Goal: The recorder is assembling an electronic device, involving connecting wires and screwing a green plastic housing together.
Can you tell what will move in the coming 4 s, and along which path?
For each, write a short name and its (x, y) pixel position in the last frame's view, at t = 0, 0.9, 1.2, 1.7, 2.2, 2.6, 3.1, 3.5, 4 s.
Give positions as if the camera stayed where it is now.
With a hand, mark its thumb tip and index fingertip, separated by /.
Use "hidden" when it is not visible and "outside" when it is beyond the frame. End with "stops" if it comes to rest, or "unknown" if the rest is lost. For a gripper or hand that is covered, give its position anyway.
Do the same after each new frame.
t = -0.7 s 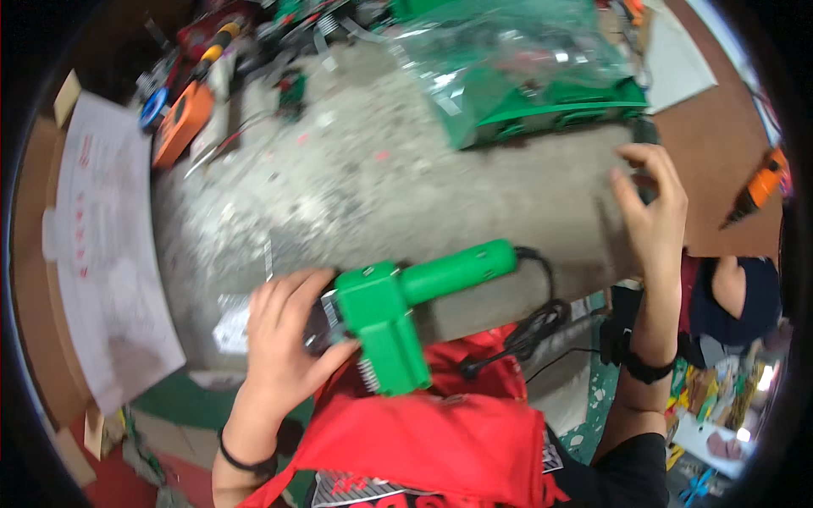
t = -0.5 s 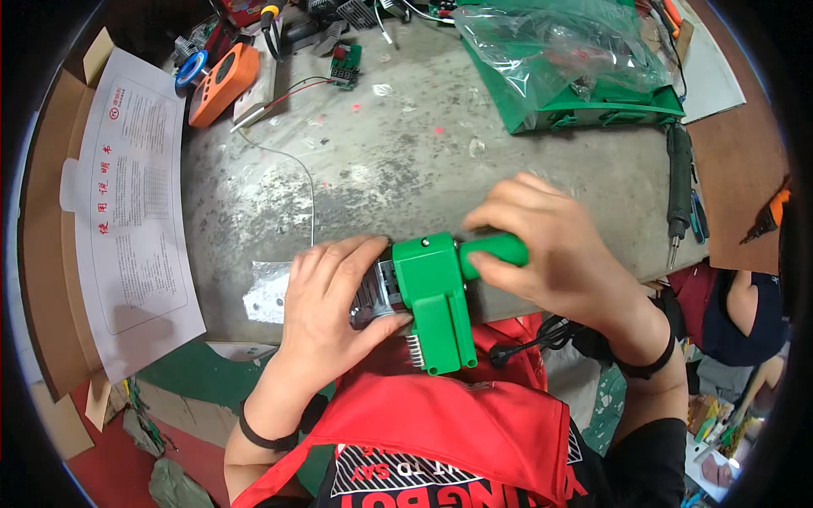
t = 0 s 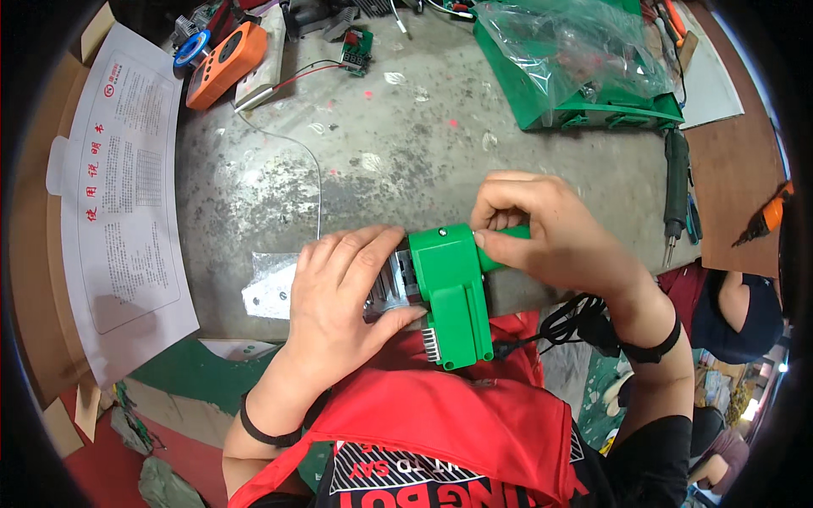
green plastic housing cover: (453, 279) (454, 282) (452, 281) (457, 284) (463, 281) (470, 284) (486, 276) (579, 224) (400, 142)
green welder body with metal heating plate: (394, 279) (397, 281) (391, 282) (395, 284) (406, 278) (414, 281) (428, 273) (434, 273) (417, 268)
long silver screw: (478, 234) (486, 232) (486, 232) (492, 241) (507, 229) (522, 241) (537, 236) (492, 163) (433, 89)
long silver screw: hidden (494, 274) (506, 290) (506, 290) (506, 290) (506, 290) (506, 290) (481, 215) (447, 136)
left hand: (411, 310)/(399, 233) (411, 312)/(397, 233) (407, 310)/(398, 236) (409, 311)/(397, 236) (418, 308)/(400, 234) (442, 343)/(405, 237) (438, 330)/(405, 231) (439, 323)/(406, 234) (401, 147)/(358, 99)
right hand: (486, 240)/(491, 227) (505, 278)/(508, 263) (512, 243)/(520, 224) (501, 245)/(508, 238) (503, 235)/(513, 230) (517, 243)/(525, 239) (532, 248)/(540, 241) (592, 175)/(582, 173) (437, 94)/(442, 85)

